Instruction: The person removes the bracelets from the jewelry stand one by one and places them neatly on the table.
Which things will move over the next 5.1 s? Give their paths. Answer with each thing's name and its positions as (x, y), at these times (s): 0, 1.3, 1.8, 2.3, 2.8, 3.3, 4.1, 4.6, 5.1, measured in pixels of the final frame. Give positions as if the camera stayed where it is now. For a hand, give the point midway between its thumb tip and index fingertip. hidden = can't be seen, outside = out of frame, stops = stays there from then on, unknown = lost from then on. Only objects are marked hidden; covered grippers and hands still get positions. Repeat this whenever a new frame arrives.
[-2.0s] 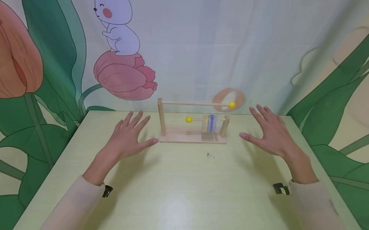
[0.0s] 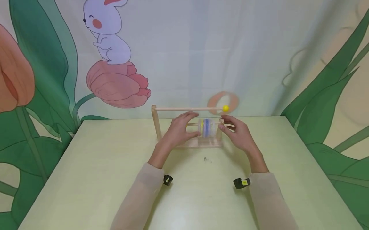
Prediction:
pale pink translucent bracelet: (200, 128) (199, 128) (198, 128) (198, 128) (196, 128) (195, 129) (184, 126) (179, 128) (175, 139)
left hand: (199, 123) (201, 125) (199, 126) (199, 126) (198, 125) (197, 126) (189, 124) (183, 126) (179, 136)

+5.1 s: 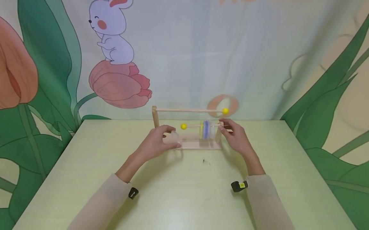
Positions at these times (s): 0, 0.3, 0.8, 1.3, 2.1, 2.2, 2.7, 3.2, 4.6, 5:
pale pink translucent bracelet: (175, 139) (172, 148) (171, 155) (168, 159) (167, 163) stops
left hand: (179, 136) (173, 144) (173, 150) (171, 155) (168, 159) (168, 160) (167, 160) (168, 160) (174, 145) (184, 134)

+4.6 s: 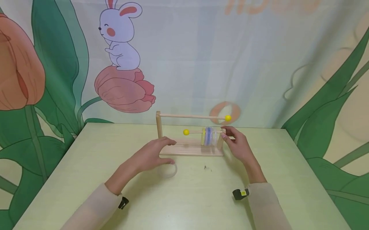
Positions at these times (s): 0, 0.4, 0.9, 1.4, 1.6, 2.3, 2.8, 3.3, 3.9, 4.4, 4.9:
yellow bracelet: (204, 136) (204, 136) (204, 136) (204, 136) (204, 136) (204, 136) (204, 135) (204, 136) (199, 133) (189, 135) (186, 137)
left hand: (176, 150) (187, 139) (196, 131) (202, 129) (203, 130) (204, 132) (205, 133) (205, 133) (200, 131) (192, 133) (188, 134)

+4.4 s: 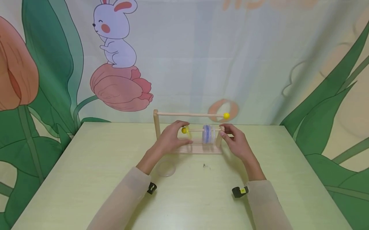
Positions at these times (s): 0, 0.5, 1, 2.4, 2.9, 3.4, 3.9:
yellow bracelet: (187, 134) (184, 135) (182, 137) (185, 161) (188, 166) (188, 170) (188, 170)
left hand: (191, 131) (186, 132) (184, 134) (186, 156) (188, 160) (187, 165) (187, 165)

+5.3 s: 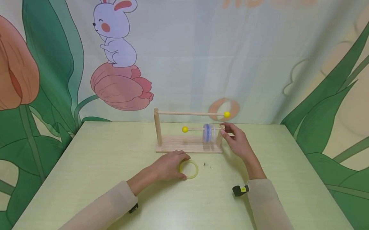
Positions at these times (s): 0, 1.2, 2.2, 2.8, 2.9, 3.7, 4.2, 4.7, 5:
pale lavender bracelet: (205, 134) (205, 134) (205, 133) (205, 133) (205, 133) (205, 132) (195, 130) (187, 133) (185, 135)
left hand: (188, 164) (202, 131) (205, 130) (205, 130) (206, 130) (206, 129) (196, 128) (188, 131) (187, 133)

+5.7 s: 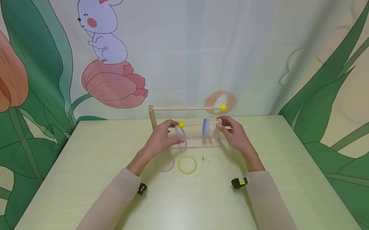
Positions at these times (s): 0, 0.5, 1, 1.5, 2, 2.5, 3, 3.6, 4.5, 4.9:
pale lavender bracelet: (180, 134) (181, 141) (187, 145) (198, 151) (205, 156) (209, 158) (208, 159) (207, 160) stops
left hand: (182, 131) (182, 136) (187, 141) (196, 146) (204, 150) (208, 152) (206, 154) (204, 157) (204, 151) (202, 133)

